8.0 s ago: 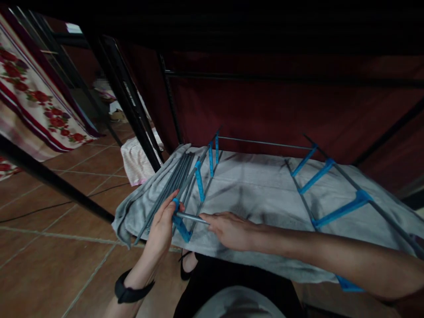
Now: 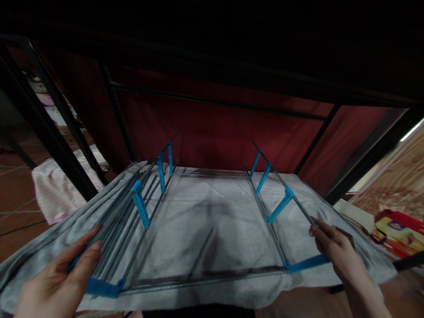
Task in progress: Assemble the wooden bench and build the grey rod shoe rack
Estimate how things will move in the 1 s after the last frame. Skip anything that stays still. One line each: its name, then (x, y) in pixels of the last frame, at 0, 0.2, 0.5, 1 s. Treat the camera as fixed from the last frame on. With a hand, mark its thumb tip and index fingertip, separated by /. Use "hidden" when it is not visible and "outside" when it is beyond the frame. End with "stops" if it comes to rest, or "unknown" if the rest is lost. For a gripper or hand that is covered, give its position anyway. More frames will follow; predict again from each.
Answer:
right hand: (310, 225)/(310, 220) (301, 218)/(300, 212) stops

